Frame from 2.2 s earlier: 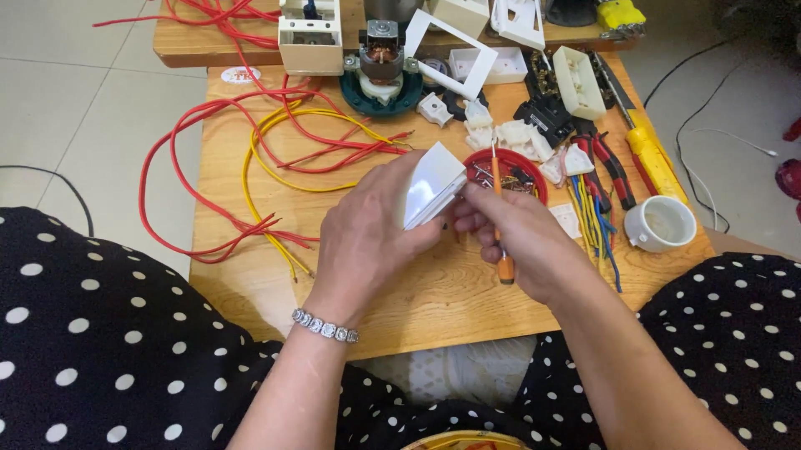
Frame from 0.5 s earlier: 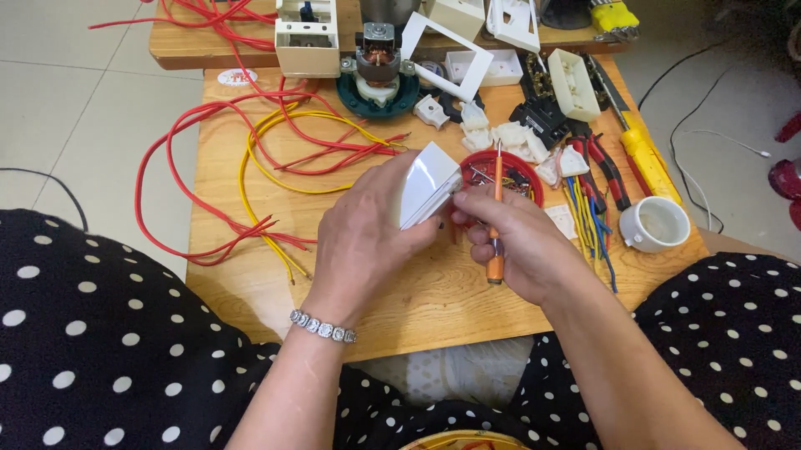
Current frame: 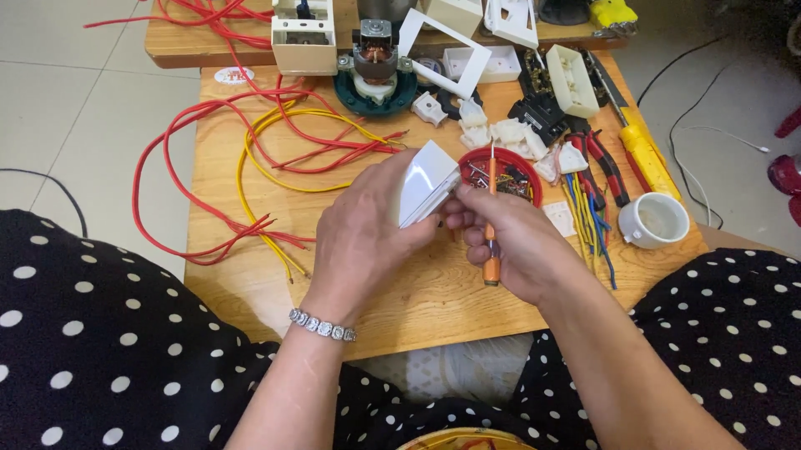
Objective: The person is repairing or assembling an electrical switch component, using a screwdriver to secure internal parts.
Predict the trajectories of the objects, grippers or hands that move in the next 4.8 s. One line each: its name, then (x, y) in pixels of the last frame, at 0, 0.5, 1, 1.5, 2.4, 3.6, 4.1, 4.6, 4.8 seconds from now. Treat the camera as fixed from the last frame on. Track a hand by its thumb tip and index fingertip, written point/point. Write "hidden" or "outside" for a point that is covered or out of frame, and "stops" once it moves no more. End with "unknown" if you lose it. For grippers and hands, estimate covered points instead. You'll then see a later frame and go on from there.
right hand: (461, 187)/(448, 206) (467, 176)/(452, 204) (462, 176)/(449, 201) (456, 185)/(454, 199) (452, 194)/(450, 204) (455, 185)/(448, 202) (451, 204)/(459, 202) (459, 189)/(448, 207) (450, 194)/(454, 203)

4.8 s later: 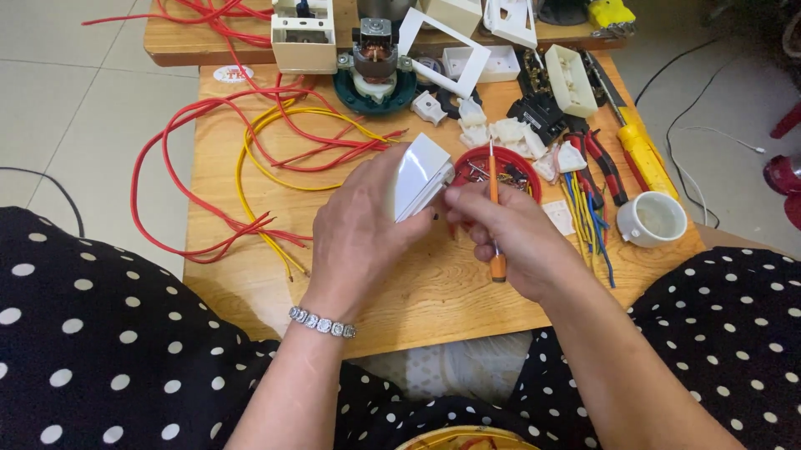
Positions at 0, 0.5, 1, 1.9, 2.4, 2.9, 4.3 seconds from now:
white switch box with black toggle: (418, 179) (419, 179) (408, 174) (394, 188) (398, 192) (388, 183) (368, 166)
small orange screwdriver: (494, 209) (496, 206) (510, 189) (555, 184) (547, 154) (479, 203) (454, 233)
left hand: (431, 215)/(410, 146) (433, 215)/(412, 146) (426, 207)/(400, 140) (409, 165)/(371, 156) (409, 173)/(373, 165) (397, 168)/(362, 163) (382, 165)/(338, 147)
right hand: (449, 191)/(454, 200) (452, 188)/(453, 198) (472, 201)/(473, 205) (523, 192)/(526, 193) (521, 159)/(519, 156) (448, 227)/(457, 203) (456, 237)/(443, 226)

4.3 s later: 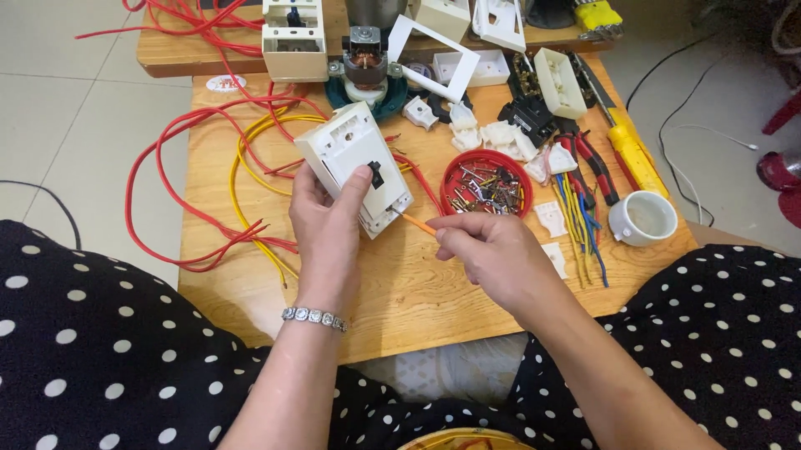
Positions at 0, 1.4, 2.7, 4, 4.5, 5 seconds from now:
white switch box with black toggle: (358, 171) (371, 164) (366, 160) (351, 166) (360, 143) (374, 107)
small orange screwdriver: (443, 235) (438, 243) (436, 238) (443, 225) (439, 200) (452, 166)
left hand: (371, 170)/(328, 153) (393, 179)/(344, 140) (393, 177)/(339, 137) (377, 174)/(325, 144) (383, 151)/(336, 125) (393, 114)/(352, 91)
right hand: (445, 239)/(433, 228) (436, 254)/(423, 245) (436, 247)/(424, 237) (436, 242)/(428, 221) (440, 216)/(431, 199) (446, 187)/(438, 163)

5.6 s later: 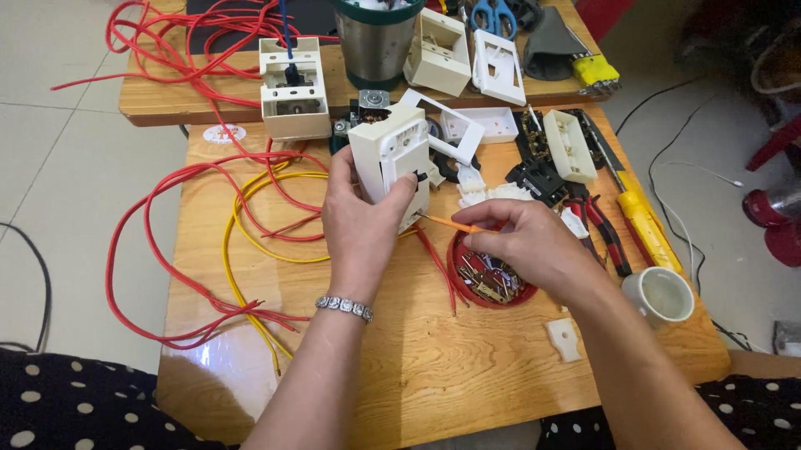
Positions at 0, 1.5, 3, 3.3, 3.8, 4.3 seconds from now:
white switch box with black toggle: (392, 169) (404, 163) (416, 170) (409, 168) stops
small orange screwdriver: (476, 230) (484, 227) (490, 217) (487, 213) (485, 217) (492, 236)
right hand: (469, 254)/(457, 229) (482, 238)/(472, 225) (496, 216)/(482, 215) (491, 211)/(482, 216) (487, 214)/(488, 234) (501, 233)/(492, 251)

